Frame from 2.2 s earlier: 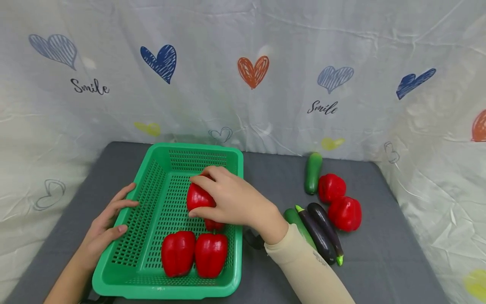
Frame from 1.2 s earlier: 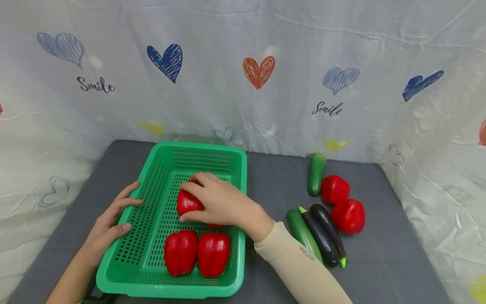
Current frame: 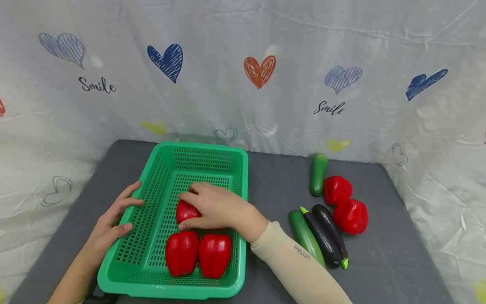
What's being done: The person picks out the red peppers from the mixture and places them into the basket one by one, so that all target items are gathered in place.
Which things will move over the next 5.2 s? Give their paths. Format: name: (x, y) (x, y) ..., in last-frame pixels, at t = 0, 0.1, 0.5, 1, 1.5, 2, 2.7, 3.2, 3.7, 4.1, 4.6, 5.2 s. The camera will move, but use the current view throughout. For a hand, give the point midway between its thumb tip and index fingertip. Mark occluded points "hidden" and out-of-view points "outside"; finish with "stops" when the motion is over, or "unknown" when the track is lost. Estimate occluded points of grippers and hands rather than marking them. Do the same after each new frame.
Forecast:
right hand: (178, 214) (178, 214) (179, 215) (181, 213) (182, 207) (182, 203) (199, 197) (222, 183) (253, 166) (271, 161) (292, 158) (315, 160)

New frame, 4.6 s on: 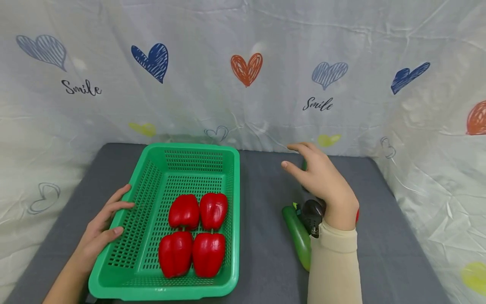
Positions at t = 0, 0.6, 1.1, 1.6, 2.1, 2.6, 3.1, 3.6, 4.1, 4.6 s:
red bell pepper: (343, 210) (343, 210) (343, 210) (343, 210) (343, 210) (343, 210) (342, 207) (342, 208) (345, 206) (346, 199)
right hand: (282, 155) (306, 156) (316, 161) (325, 173) (329, 183) (338, 192) (337, 196) (338, 197) (339, 196) (340, 188)

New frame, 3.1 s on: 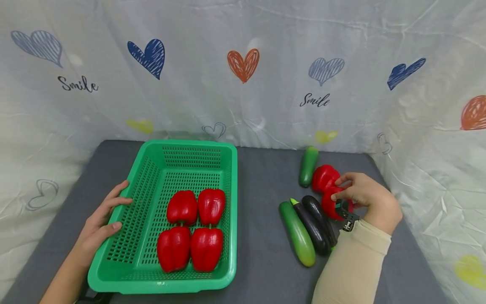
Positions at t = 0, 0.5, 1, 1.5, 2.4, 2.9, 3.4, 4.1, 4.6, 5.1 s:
red bell pepper: (338, 203) (338, 203) (341, 201) (342, 194) (330, 172) (321, 165) (312, 158) (294, 152) (278, 151) (263, 152)
right hand: (334, 192) (335, 193) (336, 191) (337, 184) (329, 159) (323, 153) (315, 146) (294, 142) (277, 142) (261, 145)

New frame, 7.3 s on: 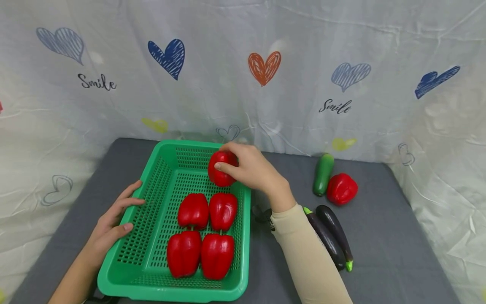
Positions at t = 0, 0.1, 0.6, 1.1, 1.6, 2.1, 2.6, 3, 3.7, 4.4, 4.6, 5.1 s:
red bell pepper: (224, 168) (223, 169) (222, 173) (223, 178) stops
right hand: (215, 161) (215, 162) (212, 165) (212, 168) (216, 169) (217, 171) (213, 169) (213, 168) (237, 158) (296, 145) (311, 147) (331, 161)

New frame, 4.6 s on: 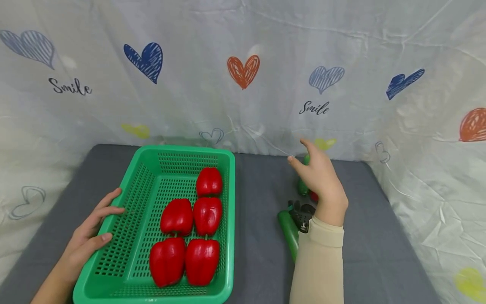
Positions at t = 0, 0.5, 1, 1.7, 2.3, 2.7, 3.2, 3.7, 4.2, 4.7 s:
red bell pepper: (322, 189) (322, 189) (323, 188) (324, 188) (323, 183) (321, 174) (315, 169) (308, 162) (296, 158) (283, 154)
right hand: (292, 148) (313, 160) (316, 175) (319, 175) (320, 170) (319, 163) unknown

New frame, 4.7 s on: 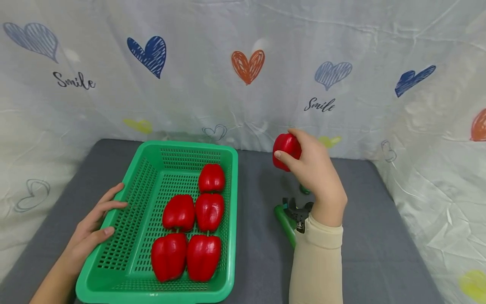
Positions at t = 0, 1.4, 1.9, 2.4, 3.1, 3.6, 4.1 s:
red bell pepper: (287, 152) (242, 149) (226, 150) (213, 157) (203, 157) (189, 158) hidden
right hand: (282, 142) (234, 143) (217, 148) (203, 154) (192, 152) (179, 151) unknown

